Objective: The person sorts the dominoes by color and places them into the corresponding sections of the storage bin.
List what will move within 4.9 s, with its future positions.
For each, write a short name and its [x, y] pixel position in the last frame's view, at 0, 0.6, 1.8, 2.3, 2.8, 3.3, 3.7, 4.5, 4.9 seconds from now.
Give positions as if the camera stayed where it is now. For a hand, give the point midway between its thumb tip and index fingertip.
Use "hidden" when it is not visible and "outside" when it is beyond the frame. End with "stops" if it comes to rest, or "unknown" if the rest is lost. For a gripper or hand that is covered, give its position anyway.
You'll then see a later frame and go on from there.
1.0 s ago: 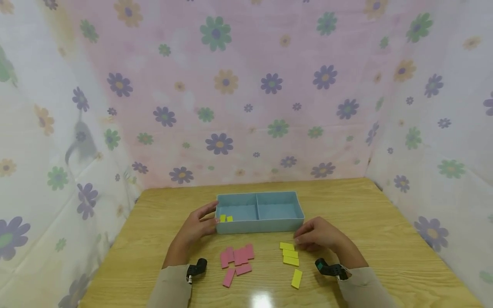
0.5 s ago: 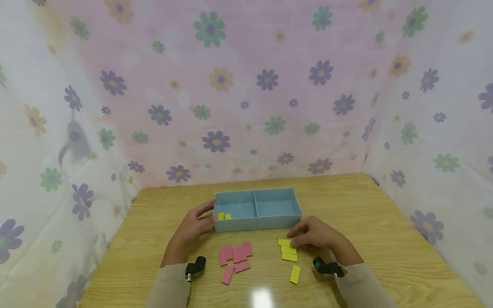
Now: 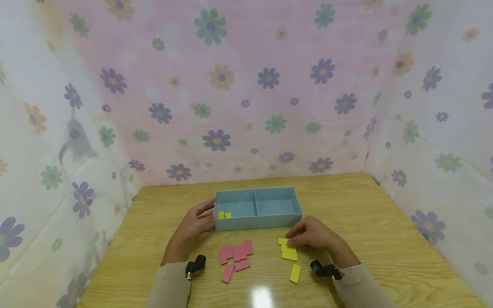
yellow domino: [286, 242] [287, 243] [292, 237] [289, 234] [282, 224] [269, 211] [258, 207] [239, 201] [236, 200]
right hand: [292, 241] [293, 244] [298, 238] [295, 235] [289, 225] [274, 212] [263, 207] [244, 201] [240, 200]

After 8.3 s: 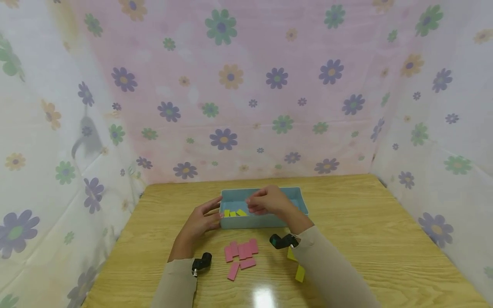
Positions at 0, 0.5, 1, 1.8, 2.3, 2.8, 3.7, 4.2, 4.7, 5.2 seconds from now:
right hand: [251, 202] [264, 215] [281, 235] [306, 238] [308, 240] [304, 243] [301, 249] stops

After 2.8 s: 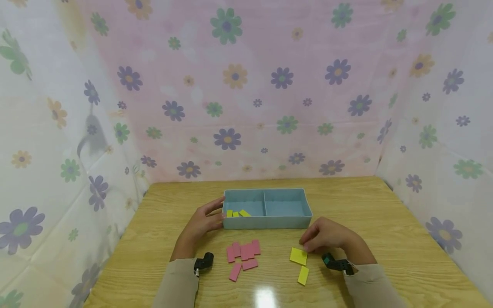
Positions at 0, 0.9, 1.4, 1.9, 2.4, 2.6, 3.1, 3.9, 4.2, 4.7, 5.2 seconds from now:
yellow domino: [299, 252] [298, 253] [298, 252] [298, 252] [298, 252] [298, 253] [299, 254] [299, 251] [298, 249] [300, 241] [297, 232]
right hand: [307, 246] [304, 251] [304, 253] [304, 254] [305, 254] [305, 254] [306, 254] [306, 252] [304, 248] [306, 240] [305, 233]

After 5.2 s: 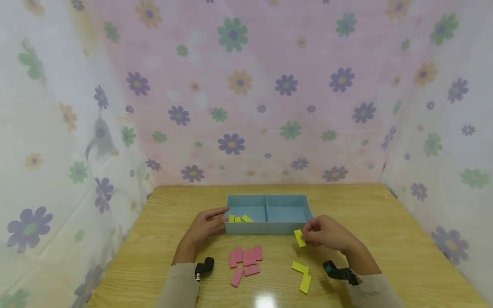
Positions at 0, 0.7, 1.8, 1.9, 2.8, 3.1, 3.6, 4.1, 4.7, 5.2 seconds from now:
yellow domino: [300, 238] [299, 220] [283, 204] [281, 203] [266, 199] [262, 200] [257, 198] [250, 204] [249, 207] [249, 208]
right hand: [308, 239] [306, 218] [289, 203] [288, 202] [272, 198] [268, 198] [262, 196] [254, 202] [253, 206] [252, 208]

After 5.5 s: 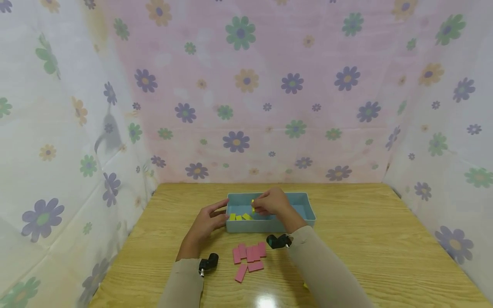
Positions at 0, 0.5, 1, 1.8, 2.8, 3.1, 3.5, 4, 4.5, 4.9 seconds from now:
right hand: [256, 205] [257, 204] [258, 204] [274, 208] [293, 224] [299, 234] [306, 246] [313, 252] [307, 260] [308, 264]

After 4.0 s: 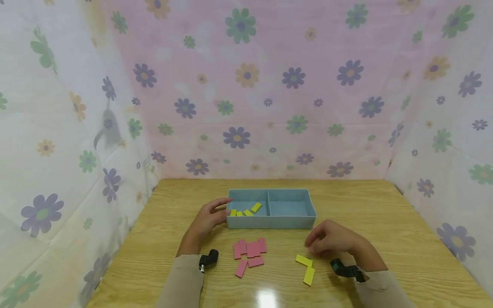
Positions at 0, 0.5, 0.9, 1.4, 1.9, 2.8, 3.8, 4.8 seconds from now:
yellow domino: [304, 261] [304, 261] [304, 261] [303, 259] [305, 257] [303, 257] [302, 252] [296, 238]
right hand: [313, 248] [307, 257] [308, 261] [308, 260] [309, 257] [306, 257] [306, 253] [300, 239]

